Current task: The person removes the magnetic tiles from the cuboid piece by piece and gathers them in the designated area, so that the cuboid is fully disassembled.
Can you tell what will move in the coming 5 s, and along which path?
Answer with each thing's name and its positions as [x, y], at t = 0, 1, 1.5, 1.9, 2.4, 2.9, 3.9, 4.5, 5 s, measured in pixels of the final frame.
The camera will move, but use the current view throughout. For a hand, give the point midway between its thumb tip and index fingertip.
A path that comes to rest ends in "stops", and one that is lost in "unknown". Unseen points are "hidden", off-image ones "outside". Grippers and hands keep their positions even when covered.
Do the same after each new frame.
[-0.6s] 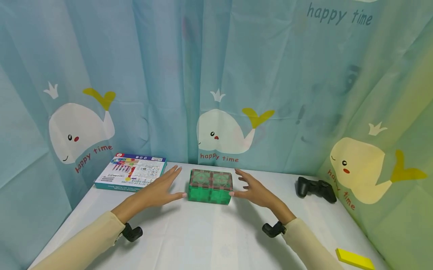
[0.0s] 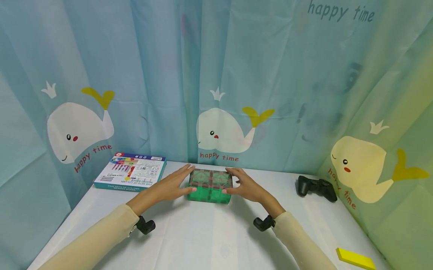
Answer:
pink square magnetic tile: [221, 178] [221, 179] [222, 179] [225, 176] [254, 177] [278, 190] [285, 193] stops
right hand: [232, 179] [231, 181] [232, 180] [236, 177] [264, 178] [288, 191] [294, 197] [283, 192] [251, 176]

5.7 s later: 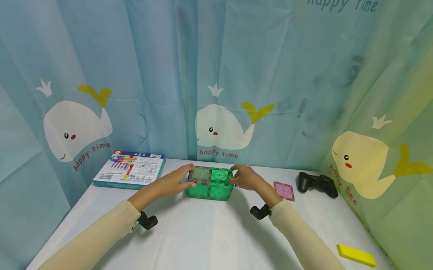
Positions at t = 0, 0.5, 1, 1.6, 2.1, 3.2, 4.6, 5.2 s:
green square magnetic tile: [231, 184] [234, 184] [241, 186] [263, 183] [263, 184] [261, 186] stops
right hand: [237, 176] [244, 179] [253, 180] [277, 179] [277, 181] [272, 182] [231, 192] [231, 193]

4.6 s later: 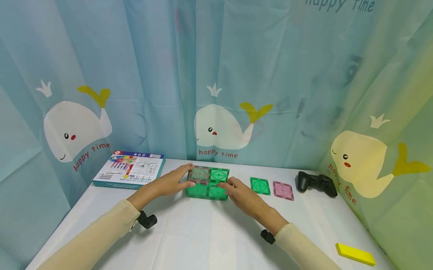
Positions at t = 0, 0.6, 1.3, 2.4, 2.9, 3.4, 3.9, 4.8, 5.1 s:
green square magnetic tile: [218, 193] [218, 192] [231, 179] [239, 181] [237, 182] [237, 182] stops
right hand: [230, 191] [230, 192] [245, 177] [251, 174] [247, 176] [246, 176] [241, 165] [230, 173] [230, 174]

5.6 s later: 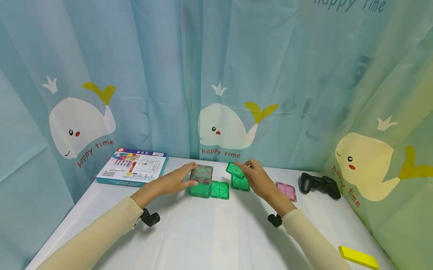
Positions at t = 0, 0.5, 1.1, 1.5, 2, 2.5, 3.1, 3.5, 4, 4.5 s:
green square magnetic tile: [235, 170] [252, 193] [244, 203] stops
right hand: [247, 169] [263, 186] [256, 194] [252, 196] [250, 195] [234, 188] [228, 190] [228, 190] [230, 184] [233, 182]

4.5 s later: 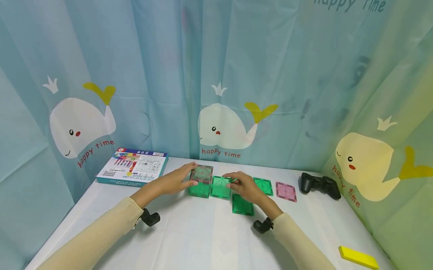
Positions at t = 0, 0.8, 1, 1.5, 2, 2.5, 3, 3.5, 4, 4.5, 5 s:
green square magnetic tile: [221, 187] [266, 200] [270, 206] stops
pink square magnetic tile: [202, 173] [202, 173] [202, 173] [202, 173] [202, 173] [202, 173] [202, 173] [202, 174] [205, 172] [228, 173] [269, 195]
right hand: [233, 182] [279, 194] [282, 199] [280, 203] [278, 204] [255, 182] [220, 168] [215, 170] [218, 168] [243, 169] [283, 190]

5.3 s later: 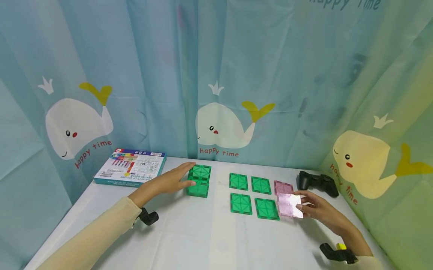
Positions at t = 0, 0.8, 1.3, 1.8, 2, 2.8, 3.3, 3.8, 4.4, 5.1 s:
pink square magnetic tile: [290, 205] [296, 215] stops
green square magnetic tile: [198, 190] [198, 190] [198, 190] [198, 190] [198, 190] [197, 190] [197, 190] [216, 194] [239, 219] [244, 230]
right hand: [304, 201] [308, 211] [302, 204] [246, 189] [224, 190] [207, 189] [209, 191] [226, 190] [249, 208] [252, 222]

